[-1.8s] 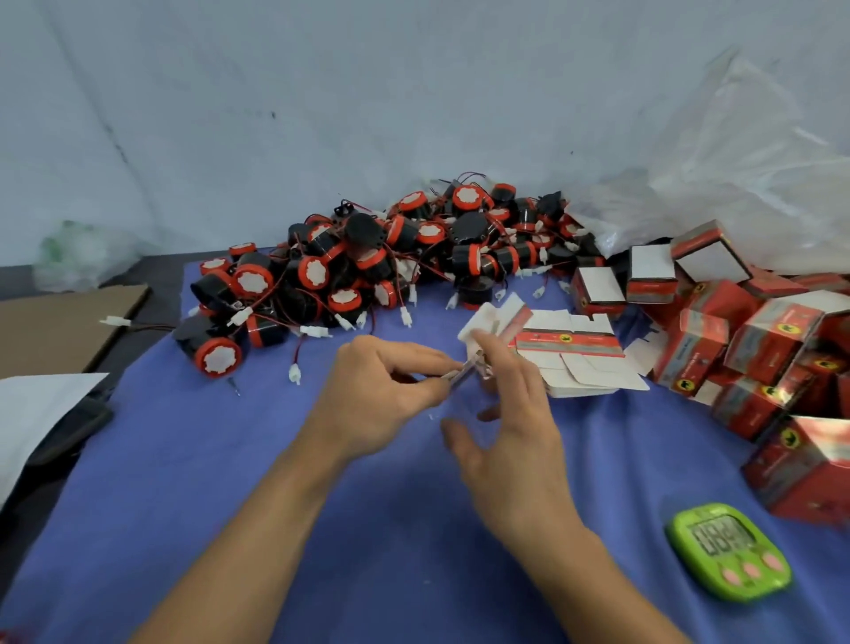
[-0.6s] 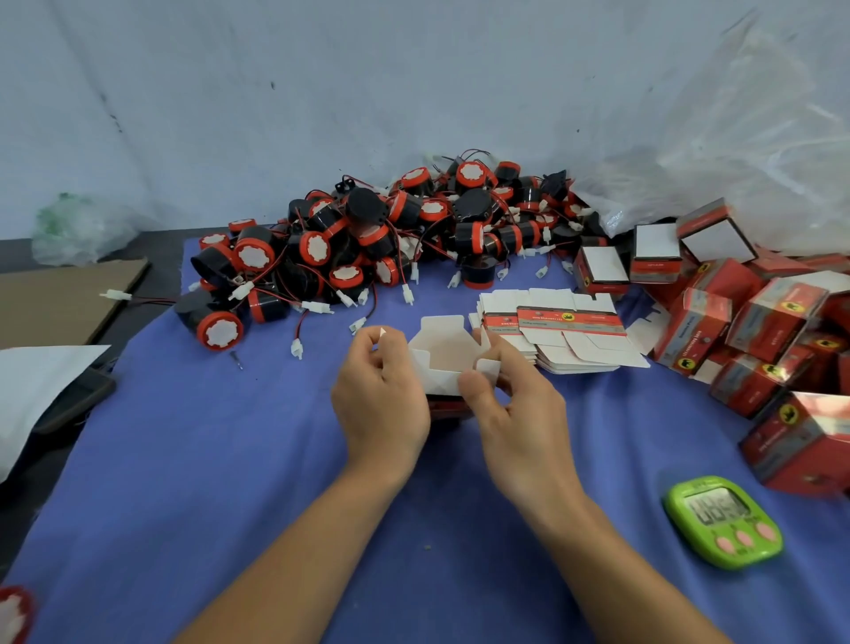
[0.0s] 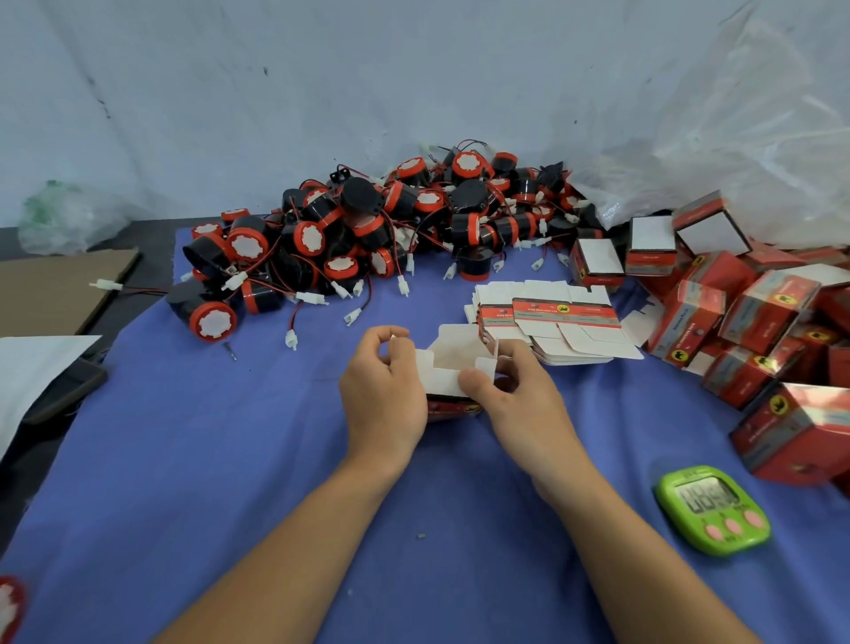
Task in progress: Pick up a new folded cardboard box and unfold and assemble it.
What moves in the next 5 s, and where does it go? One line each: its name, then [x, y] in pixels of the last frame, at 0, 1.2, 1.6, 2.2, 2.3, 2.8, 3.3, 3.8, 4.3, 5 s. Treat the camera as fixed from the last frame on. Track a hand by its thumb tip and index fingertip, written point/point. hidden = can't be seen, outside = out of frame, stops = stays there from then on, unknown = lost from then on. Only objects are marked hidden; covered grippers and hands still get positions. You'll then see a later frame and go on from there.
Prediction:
red cardboard box: [454, 374] [452, 382] [450, 385] [448, 403] [447, 405] [448, 400] [444, 403] [452, 398] [464, 372] [453, 377]
left hand: [391, 341]/[410, 338] [428, 341]/[466, 330] [435, 374]/[460, 350] [436, 374]/[464, 372] [443, 379]/[461, 373] [439, 379]/[458, 353] [426, 363]/[448, 348] [419, 368]/[453, 351] [432, 339]/[456, 349] [409, 371]/[439, 322]
right hand: [464, 374]/[472, 356] [478, 365]/[460, 359] [475, 368]/[464, 354] [476, 370]/[455, 361] [469, 378]/[453, 363] [467, 379]/[459, 363] [471, 368]/[467, 386] [476, 351]/[469, 378] [502, 398]/[468, 352] [467, 410]/[441, 392]

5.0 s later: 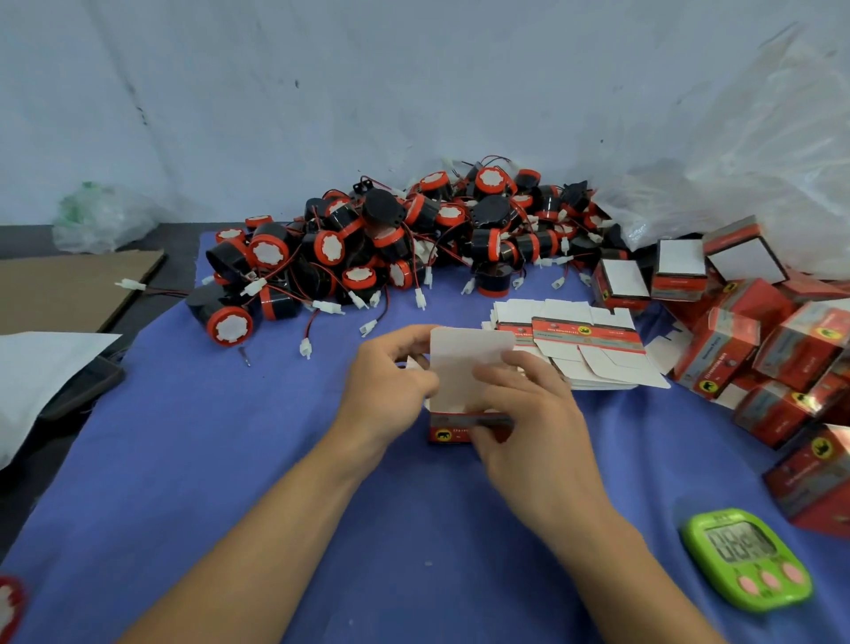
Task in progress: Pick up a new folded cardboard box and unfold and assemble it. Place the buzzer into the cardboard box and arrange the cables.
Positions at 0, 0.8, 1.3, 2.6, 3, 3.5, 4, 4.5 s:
red cardboard box: [467, 396] [458, 415] stops
black and red wired buzzer: hidden hidden hidden hidden [421, 339] [435, 336] [453, 290] [514, 285]
heap of black and red buzzers: [405, 244] [405, 244] [395, 242] [421, 257] stops
left hand: [423, 388]/[457, 339] [364, 293]/[385, 284] [263, 200]/[241, 224] [400, 245]/[404, 252] [362, 340]/[384, 313] [391, 341]/[422, 324] [450, 309]/[447, 251] [499, 314]/[487, 270]
right hand: [481, 432]/[455, 412] [537, 323]/[527, 318] [481, 196]/[532, 179] [461, 316]/[468, 337] [471, 341]/[475, 380] [423, 354]/[430, 314] [461, 270]/[453, 289] [501, 322]/[537, 281]

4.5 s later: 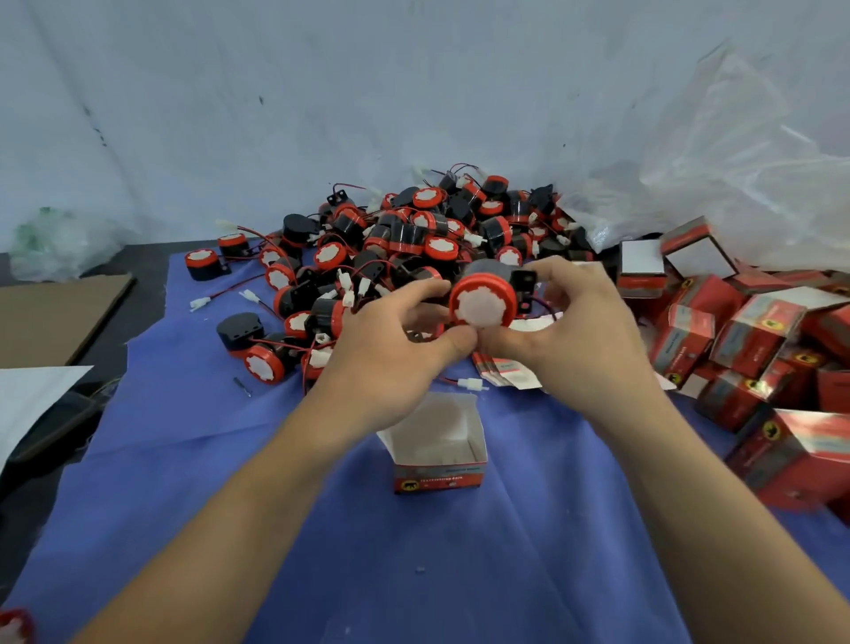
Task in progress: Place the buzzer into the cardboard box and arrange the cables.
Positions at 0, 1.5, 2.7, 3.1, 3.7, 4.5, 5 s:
red cardboard box: [438, 447] [441, 450] [441, 441] [433, 439] [430, 409] [459, 417] [456, 421]
black and red wired buzzer: [485, 297] [534, 331] [427, 440] [426, 439] [409, 419] [444, 425] [444, 426]
left hand: [472, 326]/[458, 284] [428, 436]/[449, 401] [428, 406]/[448, 387] [406, 418]/[440, 373] [390, 414]/[399, 351] [440, 430]/[432, 342] [449, 433]/[438, 352]
right hand: [475, 334]/[505, 293] [518, 364]/[516, 380] [463, 420]/[451, 442] [466, 412]/[461, 430] [512, 519]/[499, 505] [496, 390]/[476, 384] [489, 424]/[483, 460]

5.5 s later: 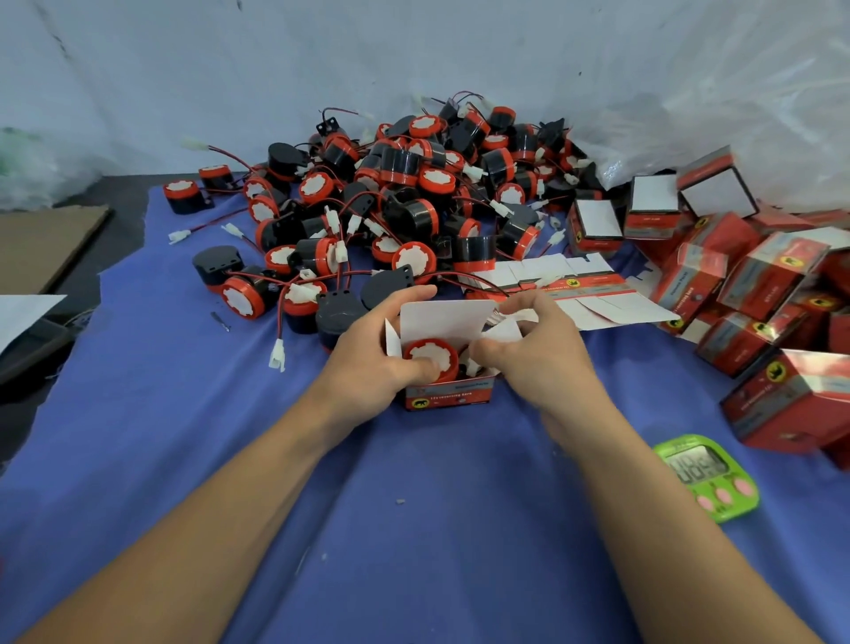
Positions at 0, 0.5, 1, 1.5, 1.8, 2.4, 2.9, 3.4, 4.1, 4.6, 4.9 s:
red cardboard box: [448, 361] [448, 360] [443, 359] [446, 359] [447, 359] [413, 350] [438, 360] [443, 366] [451, 360] stops
left hand: [435, 370]/[438, 291] [435, 368]/[441, 305] [429, 367]/[437, 311] [434, 369]/[449, 313] [437, 361]/[441, 301] [396, 318]/[397, 325] [439, 330]/[437, 315] [405, 342]/[447, 325] [416, 318]/[452, 304] [409, 315]/[447, 306] [416, 317]/[448, 311]
right hand: [469, 349]/[486, 314] [465, 336]/[477, 332] [480, 343]/[457, 320] [476, 339]/[473, 328] [465, 343]/[457, 353] [417, 360]/[429, 330] [457, 360]/[430, 329] [466, 375]/[441, 338] [474, 330]/[453, 332] [447, 376]/[439, 315] [470, 365]/[449, 334]

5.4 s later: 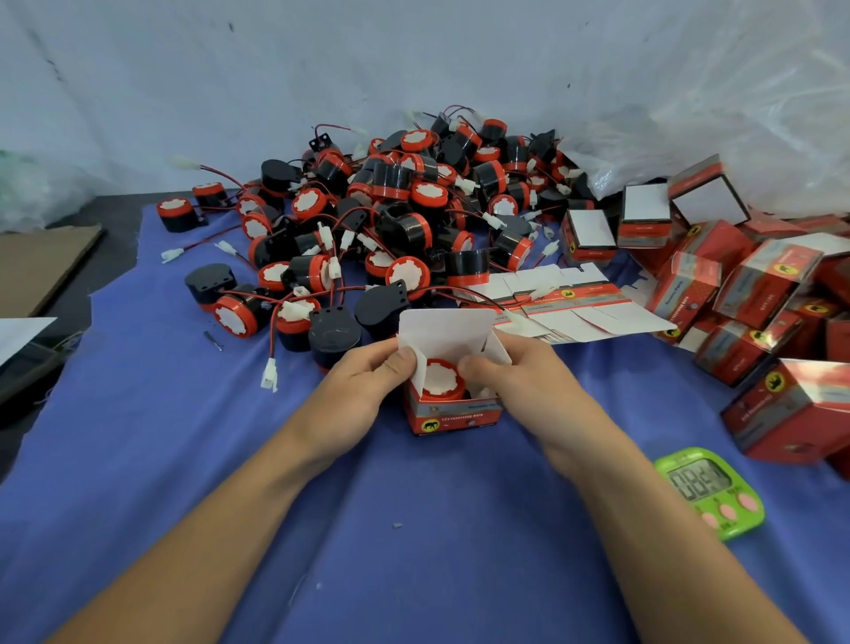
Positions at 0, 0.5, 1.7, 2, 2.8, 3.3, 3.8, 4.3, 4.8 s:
red cardboard box: [450, 378] [427, 374] [424, 383] [432, 391] [431, 397] stops
black and red wired buzzer: [441, 380] [412, 374] [418, 392] [430, 383] hidden hidden hidden hidden hidden
left hand: [415, 343]/[443, 346] [391, 327]/[428, 316] [416, 347]/[422, 336] [418, 366]/[438, 346] [416, 403]/[439, 361] [422, 387]/[436, 355] [428, 391]/[438, 363] [405, 376]/[439, 369] [412, 397]/[430, 380]
right hand: [463, 363]/[444, 353] [467, 374]/[437, 357] [442, 397]/[418, 361] [452, 382]/[437, 345] [445, 419]/[441, 376] [453, 402]/[447, 369] [456, 396]/[445, 369] [458, 401]/[446, 372] [460, 406]/[449, 376]

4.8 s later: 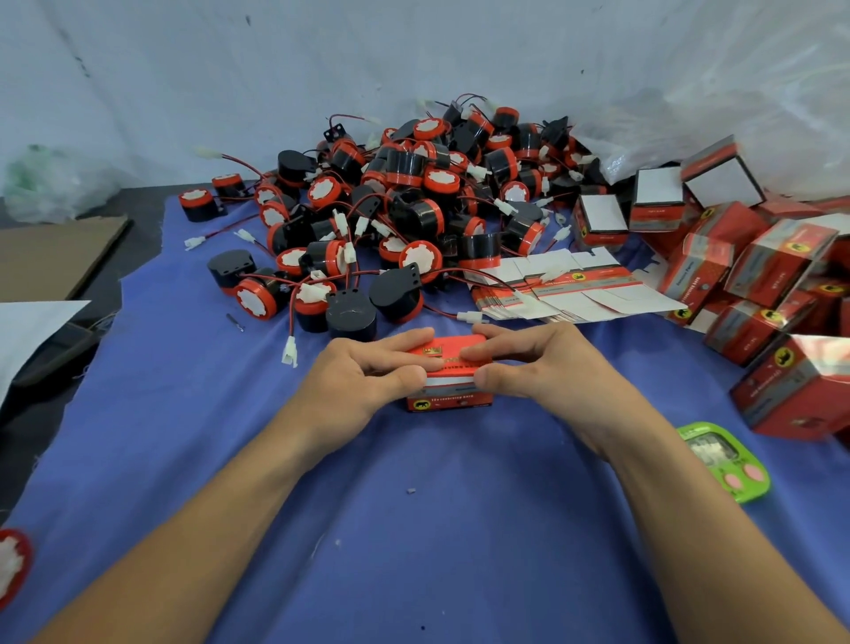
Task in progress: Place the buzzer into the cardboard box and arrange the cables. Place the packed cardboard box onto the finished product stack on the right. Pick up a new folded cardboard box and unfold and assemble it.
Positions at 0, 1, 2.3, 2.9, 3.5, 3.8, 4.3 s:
red cardboard box: [449, 373] [448, 371] [814, 170] outside stops
flat folded red cardboard box: [592, 283] [592, 283] [592, 283] [592, 283] [592, 283] [547, 276] [503, 293]
black and red wired buzzer: [479, 251] [479, 251] [479, 251] [479, 251] [452, 295] [450, 318] hidden
left hand: [424, 373]/[442, 355] [449, 378]/[431, 315] [451, 355]/[417, 290] [431, 376]/[430, 328] [433, 378]/[434, 331] [432, 380]/[436, 329] [468, 390]/[464, 318]
right hand: [471, 381]/[460, 352] [478, 361]/[458, 340] [578, 279]/[583, 239] [578, 345]/[550, 312] [556, 314]/[533, 301] [558, 293]/[547, 285] [553, 292]/[562, 289]

